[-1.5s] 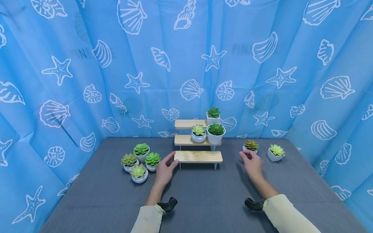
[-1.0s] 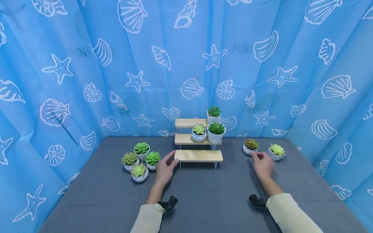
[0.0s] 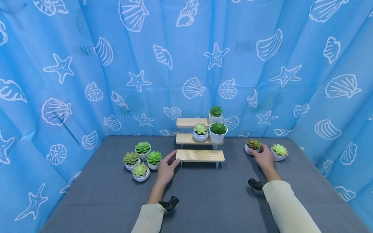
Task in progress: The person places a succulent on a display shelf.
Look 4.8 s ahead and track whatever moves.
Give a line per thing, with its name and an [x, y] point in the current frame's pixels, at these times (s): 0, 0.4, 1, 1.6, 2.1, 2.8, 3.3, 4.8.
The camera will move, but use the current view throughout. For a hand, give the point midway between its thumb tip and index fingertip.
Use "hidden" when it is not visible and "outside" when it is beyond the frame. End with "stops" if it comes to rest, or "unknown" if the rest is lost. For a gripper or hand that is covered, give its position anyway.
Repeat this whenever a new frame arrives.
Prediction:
reddish-brown succulent in round white pot: [253, 147] [253, 149] [251, 153] [245, 158] [238, 154] [225, 152] [221, 151] [215, 152]
right hand: [259, 147] [258, 149] [257, 153] [250, 157] [243, 154] [230, 152] [225, 151] [220, 153]

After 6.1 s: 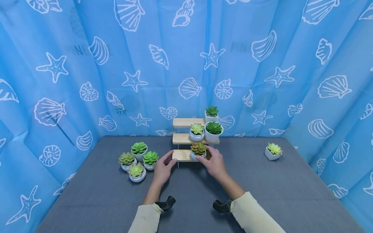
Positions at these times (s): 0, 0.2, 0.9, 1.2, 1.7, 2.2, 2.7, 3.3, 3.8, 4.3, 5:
right hand: [204, 151] [203, 151] [203, 150] [206, 150] [220, 142] [223, 130] [220, 129] [219, 130] [223, 136] [234, 143] [253, 153]

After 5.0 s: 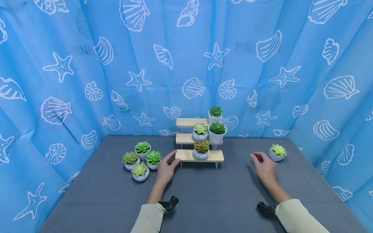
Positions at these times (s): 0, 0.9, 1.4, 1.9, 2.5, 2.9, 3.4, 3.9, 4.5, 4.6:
light green succulent in angular white pot: [277, 152] [277, 152] [277, 152] [278, 152] [278, 152] [275, 153] [271, 155] [261, 158] [247, 160] [245, 160]
right hand: [257, 154] [280, 161] [289, 156] [288, 154] [287, 155] [284, 156] [279, 158] [269, 160] [254, 162] [252, 162]

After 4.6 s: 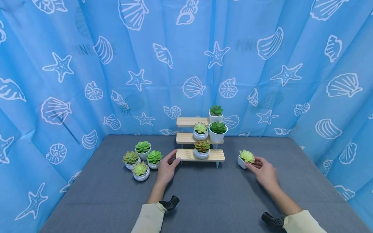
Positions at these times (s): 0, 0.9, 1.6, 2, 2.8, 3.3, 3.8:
light green succulent in angular white pot: [246, 159] [229, 153] [221, 151] [220, 151] stops
right hand: [253, 161] [237, 154] [230, 151] [228, 153] [226, 154] stops

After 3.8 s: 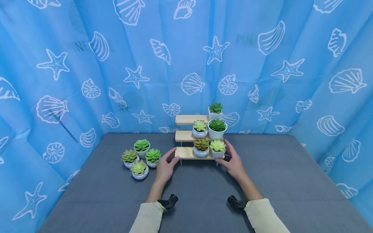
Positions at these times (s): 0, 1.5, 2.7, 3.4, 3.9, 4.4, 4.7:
left hand: [181, 151] [181, 151] [181, 152] [175, 144] [170, 144] [165, 151] [158, 156]

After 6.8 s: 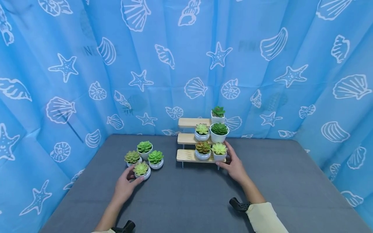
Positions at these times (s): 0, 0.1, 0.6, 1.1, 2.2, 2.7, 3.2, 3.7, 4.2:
pale green succulent in round white pot: [142, 171] [142, 171] [142, 171] [143, 171] [155, 168] [164, 167] [171, 166] [174, 160] [180, 157]
left hand: [143, 171] [143, 171] [146, 170] [145, 171] [159, 168] [167, 168] [174, 166] [176, 161] [182, 157]

